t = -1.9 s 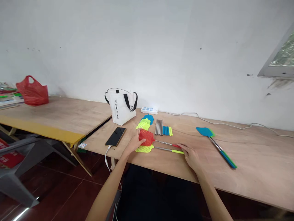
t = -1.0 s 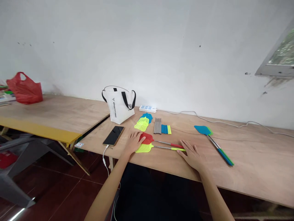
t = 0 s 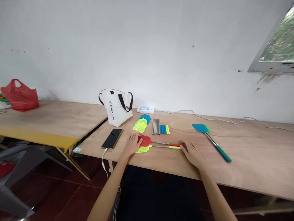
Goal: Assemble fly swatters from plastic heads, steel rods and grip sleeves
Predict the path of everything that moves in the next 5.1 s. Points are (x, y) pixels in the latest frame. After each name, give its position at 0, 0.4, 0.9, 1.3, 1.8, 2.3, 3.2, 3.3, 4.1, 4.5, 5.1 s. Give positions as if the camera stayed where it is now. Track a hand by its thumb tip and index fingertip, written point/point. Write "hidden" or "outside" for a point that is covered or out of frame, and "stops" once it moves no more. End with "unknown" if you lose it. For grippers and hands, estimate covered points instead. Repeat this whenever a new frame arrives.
red fly swatter: (158, 143) (158, 143) (158, 143) (158, 142) (158, 143) (158, 143) (158, 143) (158, 143) (159, 141) (160, 137) (159, 137)
left hand: (141, 139)/(142, 137) (140, 140)/(142, 135) (140, 139)/(142, 136) (139, 138)/(141, 135) (141, 139)/(143, 136) (141, 139)/(143, 136) (141, 139)/(143, 136) (141, 138)/(143, 136) (142, 136)/(143, 133) (144, 133)/(144, 129) (149, 138)/(152, 135)
right hand: (182, 146)/(181, 143) (180, 147)/(180, 148) (179, 148)/(179, 149) (178, 149)/(180, 150) (187, 147)/(182, 143) (187, 147)/(182, 144) (186, 147)/(182, 143) (186, 147)/(181, 144) (185, 142)/(183, 145) (188, 140)/(186, 141) (186, 142)/(184, 142)

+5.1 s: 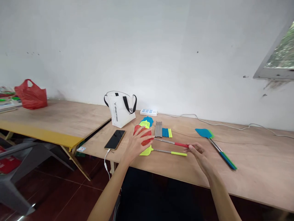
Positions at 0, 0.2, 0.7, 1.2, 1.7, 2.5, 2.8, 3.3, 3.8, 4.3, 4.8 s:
red fly swatter: (161, 141) (160, 142) (161, 143) (161, 143) (165, 150) (170, 143) (170, 146) (165, 150) (167, 151) (167, 146) (165, 147)
left hand: (151, 141)/(154, 138) (150, 142)/(154, 140) (155, 142)/(155, 143) (156, 143)/(158, 143) (161, 151)/(159, 151) (145, 140)/(144, 139) (150, 144)/(152, 144) (163, 151)/(161, 152) (163, 152)/(162, 152) (154, 144)/(153, 146) (156, 145)/(153, 147)
right hand: (189, 146)/(186, 146) (187, 148)/(185, 148) (186, 148)/(185, 149) (176, 152)/(173, 148) (175, 152)/(173, 149) (208, 150)/(206, 150) (198, 152)/(196, 155) (173, 153)/(171, 154) (172, 153)/(172, 154) (185, 149)/(182, 151) (179, 153)/(178, 153)

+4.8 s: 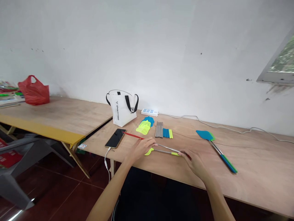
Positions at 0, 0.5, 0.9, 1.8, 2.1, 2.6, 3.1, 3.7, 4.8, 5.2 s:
red fly swatter: (165, 147) (171, 143) (172, 143) (169, 147) (165, 151) (165, 152) (165, 152) (165, 151) (169, 150) (173, 146)
left hand: (157, 145)/(154, 147) (145, 137)/(146, 139) (146, 136)/(145, 137) (162, 146)/(160, 148) (165, 152)/(162, 151) (163, 151)/(162, 152) (165, 153)/(162, 153) (164, 151)/(160, 151) (158, 147)/(154, 149) (145, 139)/(145, 140)
right hand: (180, 153)/(178, 154) (207, 154)/(207, 154) (211, 153)/(211, 153) (187, 153)/(185, 154) (173, 154)/(170, 156) (173, 155)/(173, 158) (174, 156)/(174, 160) (173, 155)/(175, 158) (187, 156)/(189, 164) (210, 158)/(210, 160)

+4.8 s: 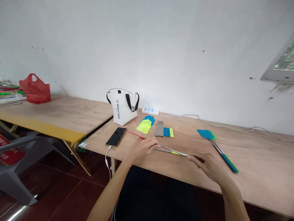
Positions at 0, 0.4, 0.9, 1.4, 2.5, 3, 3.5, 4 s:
red fly swatter: (170, 149) (173, 146) (177, 148) (177, 150) (168, 153) (167, 151) (170, 147) (172, 141)
left hand: (158, 147)/(155, 148) (146, 138)/(146, 139) (146, 138)/(144, 139) (146, 138)/(144, 140) (171, 154)/(164, 156) (169, 154)/(161, 154) (155, 146)/(150, 145) (146, 137)/(141, 138)
right hand: (188, 156)/(190, 163) (211, 157)/(211, 159) (219, 162)/(218, 164) (219, 166)/(221, 176) (176, 154)/(176, 162) (176, 157)/(176, 160) (201, 155)/(202, 157) (215, 150)/(215, 148)

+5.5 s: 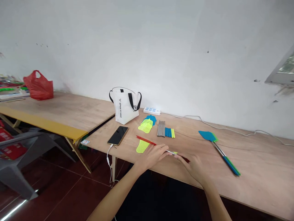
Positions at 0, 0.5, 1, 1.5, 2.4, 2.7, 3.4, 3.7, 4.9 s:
red fly swatter: (169, 152) (169, 153) (175, 147) (178, 146) (169, 151) (170, 151) (167, 149) (165, 143) (167, 146)
yellow fly swatter: (143, 146) (143, 146) (143, 146) (143, 146) (143, 146) (143, 146) (143, 146) (143, 146) (164, 151)
left hand: (171, 155)/(164, 155) (170, 154)/(165, 156) (157, 142)/(154, 145) (151, 137)/(148, 140) (169, 151)/(163, 154) (167, 152)/(165, 154) (164, 148)/(163, 150) (163, 147)/(165, 143) (161, 150)/(161, 152)
right hand: (176, 156)/(173, 157) (178, 157)/(177, 162) (201, 155)/(199, 157) (216, 157)/(213, 158) (178, 155)/(175, 157) (180, 155)/(177, 155) (177, 153)/(175, 154) (184, 151)/(179, 149) (181, 154)/(178, 153)

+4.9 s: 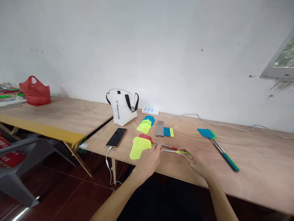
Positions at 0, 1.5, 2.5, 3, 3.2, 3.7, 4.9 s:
yellow fly swatter: (163, 150) (173, 142) (166, 149) (166, 150) (166, 149) (164, 148) (176, 149)
left hand: (160, 150)/(160, 152) (151, 136)/(149, 140) (167, 150)/(160, 152) (168, 151)/(161, 152) (168, 152)/(162, 151) (159, 148)/(152, 149) (163, 148)/(158, 149)
right hand: (180, 153)/(177, 152) (210, 152)/(211, 154) (179, 152)/(176, 154) (177, 153)/(175, 155) (177, 154)/(177, 155) (181, 155)/(184, 159) (201, 155)/(200, 156)

